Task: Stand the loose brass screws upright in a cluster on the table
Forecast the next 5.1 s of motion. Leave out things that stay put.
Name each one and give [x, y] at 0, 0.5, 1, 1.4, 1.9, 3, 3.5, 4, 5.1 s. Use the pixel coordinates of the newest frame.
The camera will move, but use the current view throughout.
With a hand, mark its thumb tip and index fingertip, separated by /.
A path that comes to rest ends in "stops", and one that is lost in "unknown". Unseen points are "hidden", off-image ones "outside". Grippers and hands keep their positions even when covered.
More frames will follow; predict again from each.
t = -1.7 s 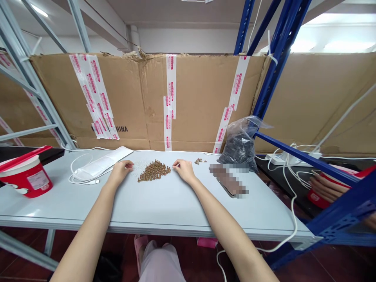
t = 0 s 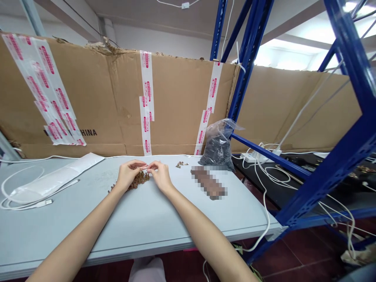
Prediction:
right hand: [149, 169]/[147, 170] [148, 166]/[148, 165] [149, 168]/[151, 165] [150, 169]/[151, 166] [150, 167]/[152, 167] [151, 167]/[152, 176] stops

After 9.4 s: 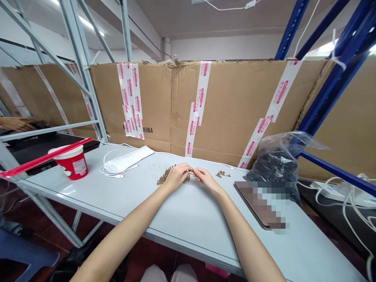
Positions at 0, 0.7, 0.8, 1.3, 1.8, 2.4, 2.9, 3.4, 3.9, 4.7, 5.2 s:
small brass screw: hidden hidden hidden [188, 178] [188, 178] [186, 179] [189, 168] stops
left hand: [192, 172]/[194, 173] [162, 162]/[162, 160] [156, 167]/[155, 163] [152, 173]/[152, 171] [150, 171]/[150, 170] [150, 170]/[149, 170] [164, 162]/[165, 163] [189, 165]/[190, 166] [190, 167]/[189, 168] [190, 168]/[190, 167] [190, 168]/[192, 167]
right hand: [195, 169]/[195, 176] [210, 172]/[213, 174] [211, 173]/[215, 173] [190, 177]/[190, 176] [190, 177]/[190, 178] [189, 180]/[188, 179] [192, 168]/[192, 168] stops

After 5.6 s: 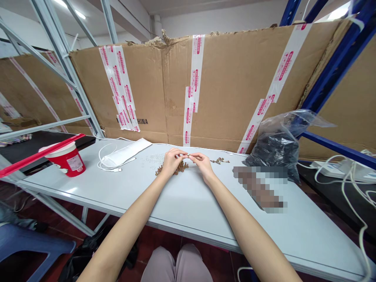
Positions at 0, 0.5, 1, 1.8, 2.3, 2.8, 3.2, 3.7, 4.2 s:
left hand: [188, 156]/[188, 155] [188, 157]/[189, 157] [189, 158]/[190, 157] [189, 159]/[191, 158] [190, 160]/[192, 159] [190, 160]/[191, 159] [190, 159]/[191, 158] [189, 161]/[190, 156] [160, 157]/[160, 154]
right hand: [189, 156]/[190, 156] [190, 155]/[190, 158] [193, 154]/[192, 164] [191, 155]/[194, 165] [192, 155]/[193, 165] [192, 155]/[192, 166] [191, 156]/[193, 165] [193, 157]/[193, 162] [197, 160]/[198, 159]

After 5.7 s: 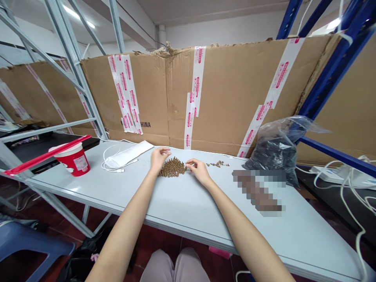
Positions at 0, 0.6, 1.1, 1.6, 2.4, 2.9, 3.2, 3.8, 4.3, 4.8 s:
small brass screw: [186, 165] [186, 163] [187, 162] [187, 162] [188, 161] stops
left hand: [170, 153]/[170, 151] [185, 159]/[186, 157] [186, 160]/[187, 158] [186, 162]/[187, 161] [186, 161]/[187, 160] [186, 161]/[189, 161] [188, 162]/[189, 160] [189, 160]/[189, 158] [185, 159]/[190, 159] [188, 158]/[188, 156]
right hand: [187, 165]/[186, 165] [186, 164]/[188, 165] [187, 163]/[189, 164] [186, 165]/[188, 162] [188, 162]/[189, 160] [189, 162]/[190, 161] [190, 160]/[189, 160] stops

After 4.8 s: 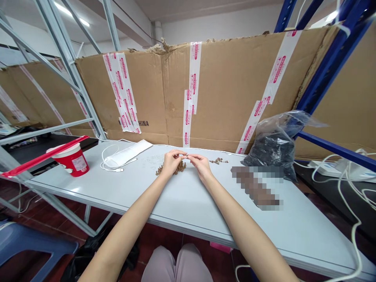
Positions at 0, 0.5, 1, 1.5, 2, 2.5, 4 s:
right hand: [188, 156]/[188, 155] [188, 156]/[188, 156] [188, 156]/[188, 156] [188, 155]/[187, 158] [190, 154]/[190, 163] [188, 155]/[188, 162] [190, 155]/[192, 164]

